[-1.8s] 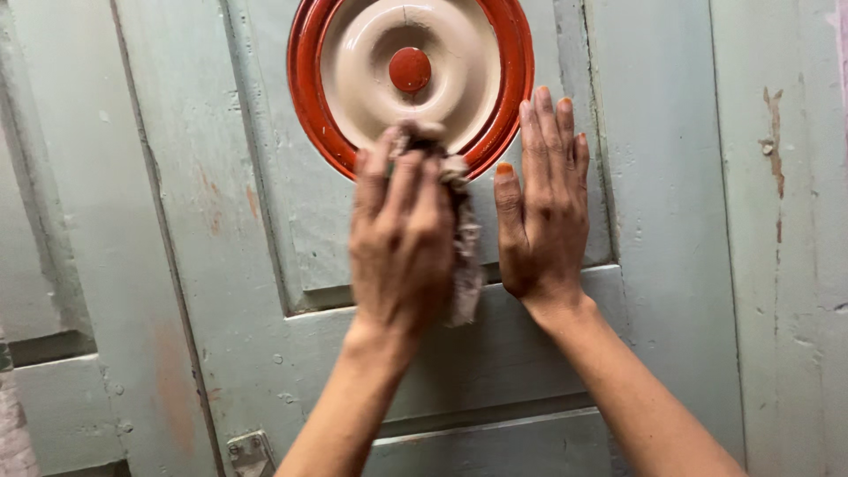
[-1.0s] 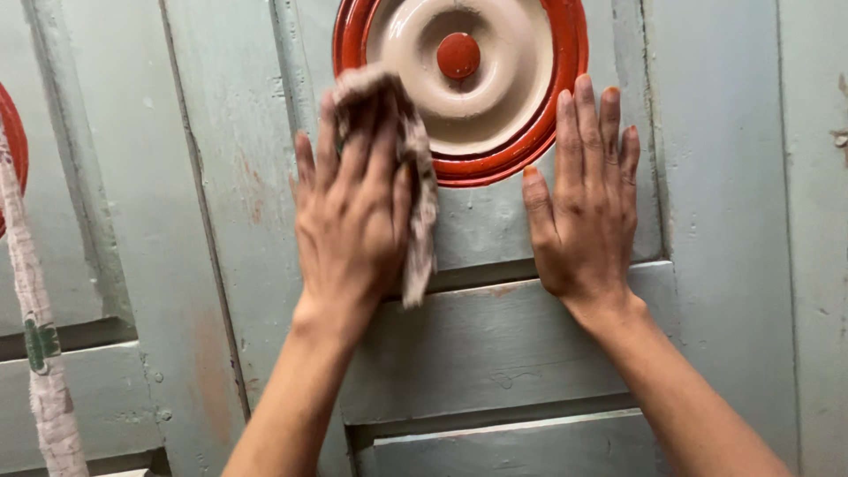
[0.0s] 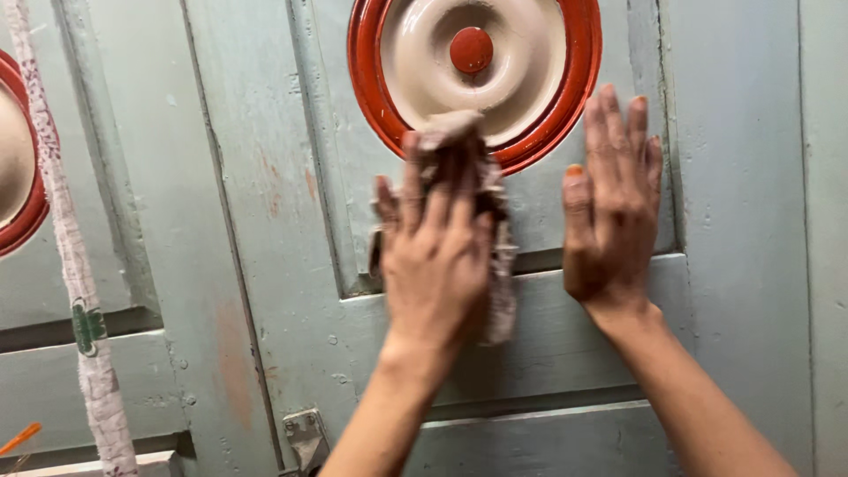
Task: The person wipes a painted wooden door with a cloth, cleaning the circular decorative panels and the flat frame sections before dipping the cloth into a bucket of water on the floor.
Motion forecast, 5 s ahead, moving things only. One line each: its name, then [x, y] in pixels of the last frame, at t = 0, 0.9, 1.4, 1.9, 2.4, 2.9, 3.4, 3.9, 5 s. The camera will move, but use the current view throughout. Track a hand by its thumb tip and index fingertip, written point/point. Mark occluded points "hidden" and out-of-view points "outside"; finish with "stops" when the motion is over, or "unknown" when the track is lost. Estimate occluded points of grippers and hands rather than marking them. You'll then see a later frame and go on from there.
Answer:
beige cleaning cloth: [466, 192] [381, 221] [366, 85] [373, 272] [304, 128] [295, 125] [318, 247] [332, 304] [388, 392]
left hand: [485, 205]/[466, 142] [387, 230]/[352, 167] [369, 89]/[316, 19] [369, 285]/[356, 219] [326, 140]/[287, 79] [313, 139]/[289, 74] [330, 262]/[307, 200] [354, 321]/[308, 258] [407, 403]/[361, 350]
right hand: [579, 173]/[594, 102] [567, 186]/[586, 115] [555, 186]/[576, 118] [544, 197]/[579, 125] [384, 225]/[388, 155] [375, 237]/[384, 163] [374, 252]/[383, 180] [397, 313]/[405, 245] [541, 409]/[546, 346]

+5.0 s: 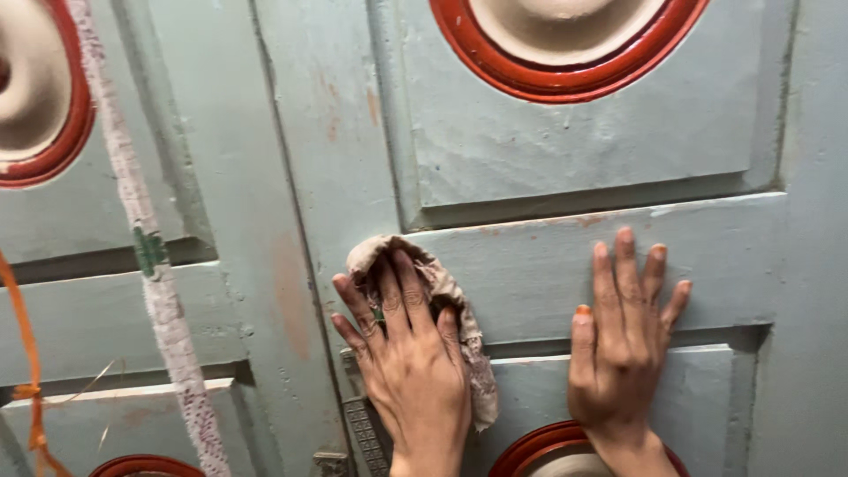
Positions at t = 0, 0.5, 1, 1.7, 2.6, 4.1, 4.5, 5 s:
beige cleaning cloth: [427, 298] [553, 262] [752, 244] [458, 271] [607, 246] [470, 290] [539, 268] outside
left hand: [446, 309]/[395, 255] [595, 290]/[559, 229] [765, 281]/[772, 212] [478, 288]/[445, 233] [632, 257]/[622, 208] [487, 309]/[458, 256] [579, 285]/[529, 239] outside
right hand: [587, 315]/[599, 252] [687, 355]/[696, 294] [772, 383]/[785, 316] [778, 376]/[800, 312] [784, 382]/[803, 321] [798, 399]/[813, 334] [811, 400]/[827, 340] outside

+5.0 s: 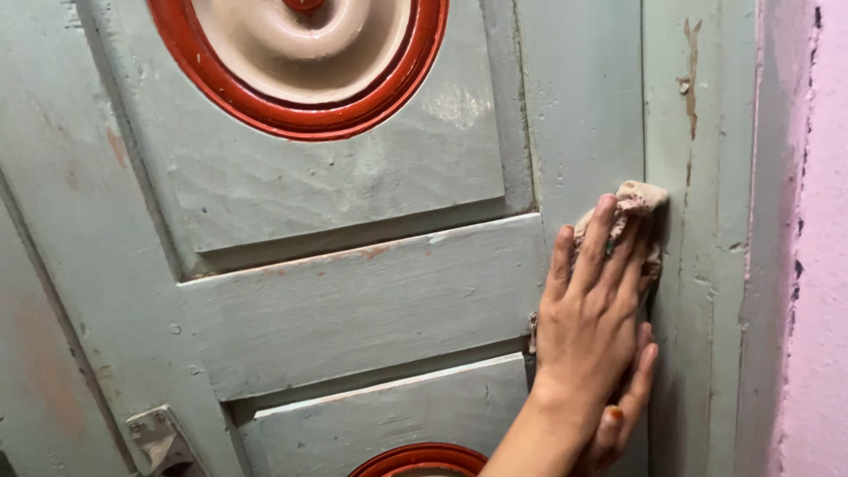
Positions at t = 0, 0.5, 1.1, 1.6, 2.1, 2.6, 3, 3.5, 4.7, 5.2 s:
beige cleaning cloth: [625, 238] [329, 313] [352, 297] [183, 335] [281, 325] [490, 373] [307, 419] [461, 373] [502, 365] [272, 436]
left hand: [631, 295]/[640, 220] [347, 332]/[313, 279] [397, 316]/[335, 274] [232, 334]/[137, 306] [318, 345]/[282, 304] [499, 404]/[502, 375] [304, 443]/[308, 418] [463, 402]/[457, 374] [502, 393]/[495, 366] [270, 475]/[271, 434]
right hand: [601, 398]/[636, 342] [592, 403]/[629, 341] [564, 392]/[593, 327] [565, 395]/[591, 330] [561, 395]/[585, 331] [559, 397]/[581, 333] [555, 400]/[578, 337] [549, 398]/[569, 333] stops

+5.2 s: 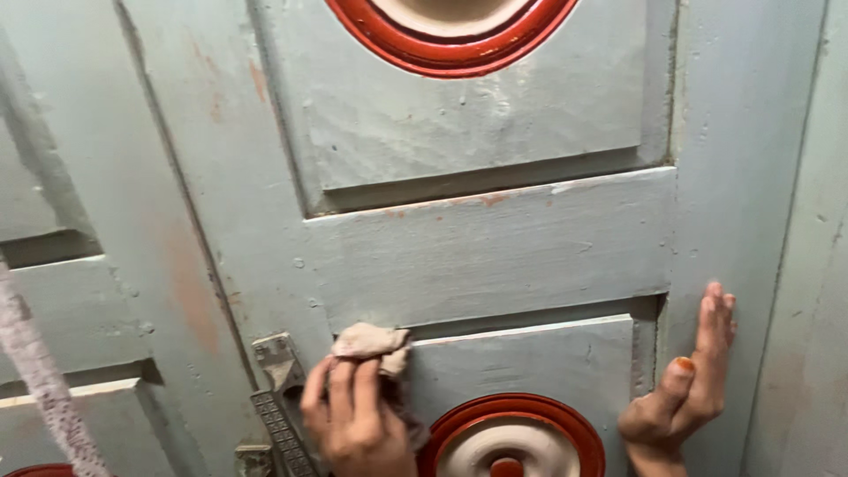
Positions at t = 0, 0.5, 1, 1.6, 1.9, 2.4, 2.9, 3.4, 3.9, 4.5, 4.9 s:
beige cleaning cloth: [376, 358] [519, 339] [392, 367] [378, 441] [366, 449] [330, 374] [367, 444] [302, 343] [359, 432] [304, 362] [367, 448]
left hand: [374, 391]/[376, 356] [519, 352]/[518, 336] [405, 392]/[385, 371] [387, 441]/[364, 416] [382, 457]/[357, 435] [363, 398]/[315, 365] [387, 451]/[360, 428] [342, 378]/[297, 332] [376, 439]/[357, 420] [344, 390]/[306, 347] [387, 454]/[370, 428]
right hand: [685, 359]/[708, 295] [674, 357]/[695, 294] [660, 362]/[679, 298] [635, 368]/[651, 310] [642, 367]/[653, 310] [443, 427]/[435, 373] [422, 435]/[411, 387] [422, 432]/[412, 385] [424, 430]/[411, 384] [418, 435]/[408, 387] [418, 434]/[408, 388]

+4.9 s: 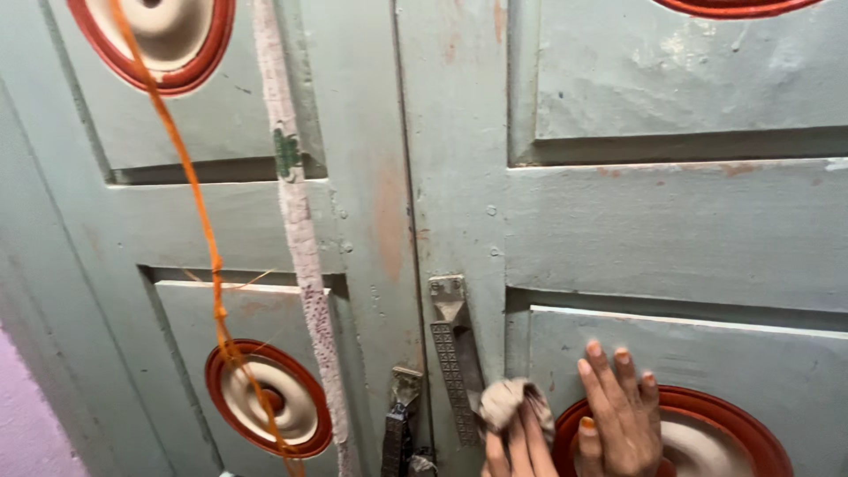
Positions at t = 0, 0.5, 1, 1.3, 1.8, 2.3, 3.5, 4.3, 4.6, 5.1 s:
beige cleaning cloth: [514, 411] [440, 440] [415, 374] [420, 372] [412, 328] [448, 432] [532, 399] [536, 321] [526, 353] [523, 416]
left hand: [533, 423]/[521, 392] [475, 437]/[463, 405] [472, 371]/[454, 335] [456, 394]/[439, 362] [455, 362]/[429, 329] [531, 428]/[517, 399] [542, 409]/[532, 384] [554, 350]/[537, 303] [546, 379]/[531, 338] [546, 429]/[528, 400]
right hand: [599, 411]/[590, 362] [532, 424]/[541, 373] [458, 422]/[453, 374] [481, 418]/[476, 371] [479, 421]/[482, 372] [524, 432]/[528, 391] [606, 452]/[610, 402] [605, 443]/[604, 409] [598, 451]/[600, 406] [653, 458]/[661, 412]

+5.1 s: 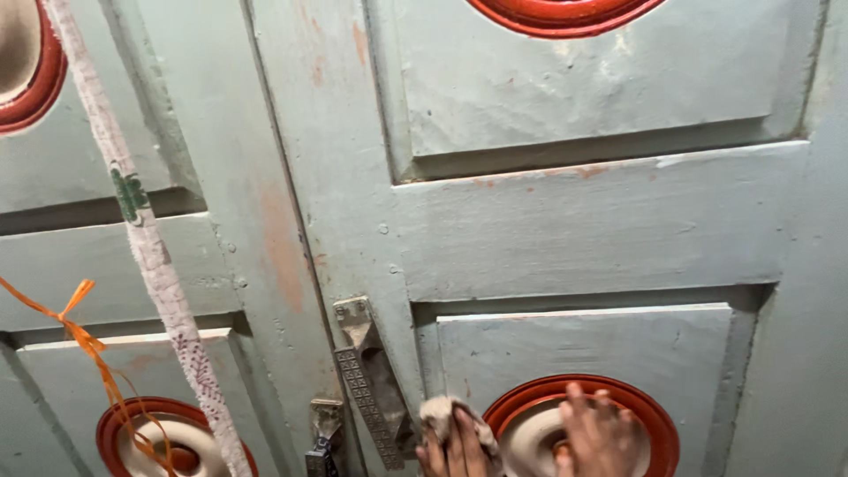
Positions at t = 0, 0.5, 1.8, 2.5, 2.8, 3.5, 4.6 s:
beige cleaning cloth: [453, 424] [437, 358] [576, 401] outside outside outside outside
left hand: [475, 432]/[456, 408] [482, 382]/[446, 341] [610, 435]/[625, 405] [723, 459]/[718, 426] outside/[723, 444] outside outside
right hand: [567, 441]/[569, 398] [622, 432]/[647, 394] [687, 463]/[690, 429] outside outside outside outside

